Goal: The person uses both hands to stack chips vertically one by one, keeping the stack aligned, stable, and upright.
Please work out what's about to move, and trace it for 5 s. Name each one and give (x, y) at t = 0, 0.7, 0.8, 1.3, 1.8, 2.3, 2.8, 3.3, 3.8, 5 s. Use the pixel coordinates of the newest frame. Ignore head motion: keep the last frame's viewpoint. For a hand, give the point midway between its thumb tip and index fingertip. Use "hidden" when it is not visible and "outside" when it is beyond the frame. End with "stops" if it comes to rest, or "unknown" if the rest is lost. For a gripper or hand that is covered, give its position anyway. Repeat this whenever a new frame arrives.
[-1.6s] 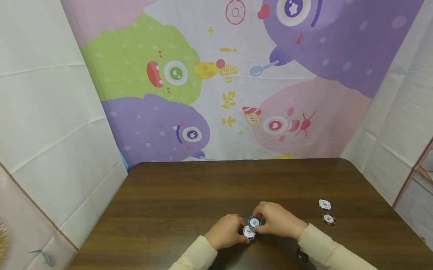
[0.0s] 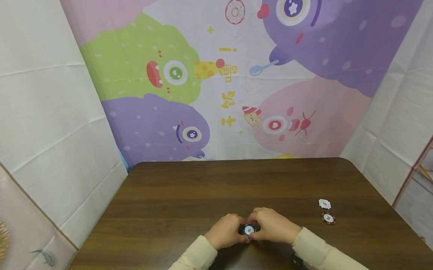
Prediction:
dark brown poker chip: (328, 218) (328, 218) hidden hidden hidden (326, 217) (326, 217) (317, 216) (297, 211) (259, 217)
right hand: (245, 225) (273, 204) (279, 202) (305, 203) (319, 213) (320, 215) (321, 216) (310, 213) (290, 208) (255, 213)

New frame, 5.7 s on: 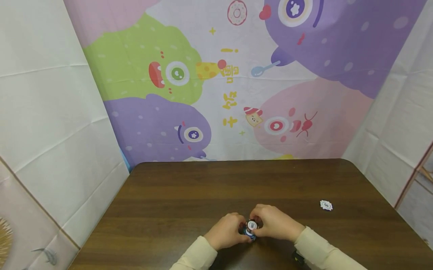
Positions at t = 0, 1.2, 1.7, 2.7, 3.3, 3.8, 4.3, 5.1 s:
right hand: (248, 221) (245, 226) (256, 212) (311, 192) (320, 201) (320, 203) (319, 205) (312, 204)

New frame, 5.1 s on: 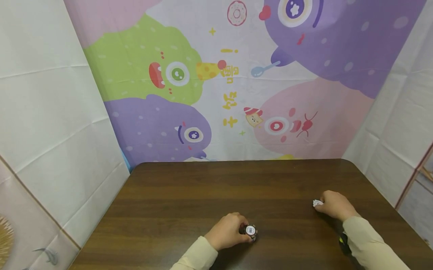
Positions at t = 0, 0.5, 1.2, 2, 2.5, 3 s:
white poker chip: (318, 203) (297, 197) (267, 209) (253, 224) (250, 227) (250, 229)
right hand: (313, 204) (290, 196) (263, 206) (250, 220) (247, 223) (246, 225)

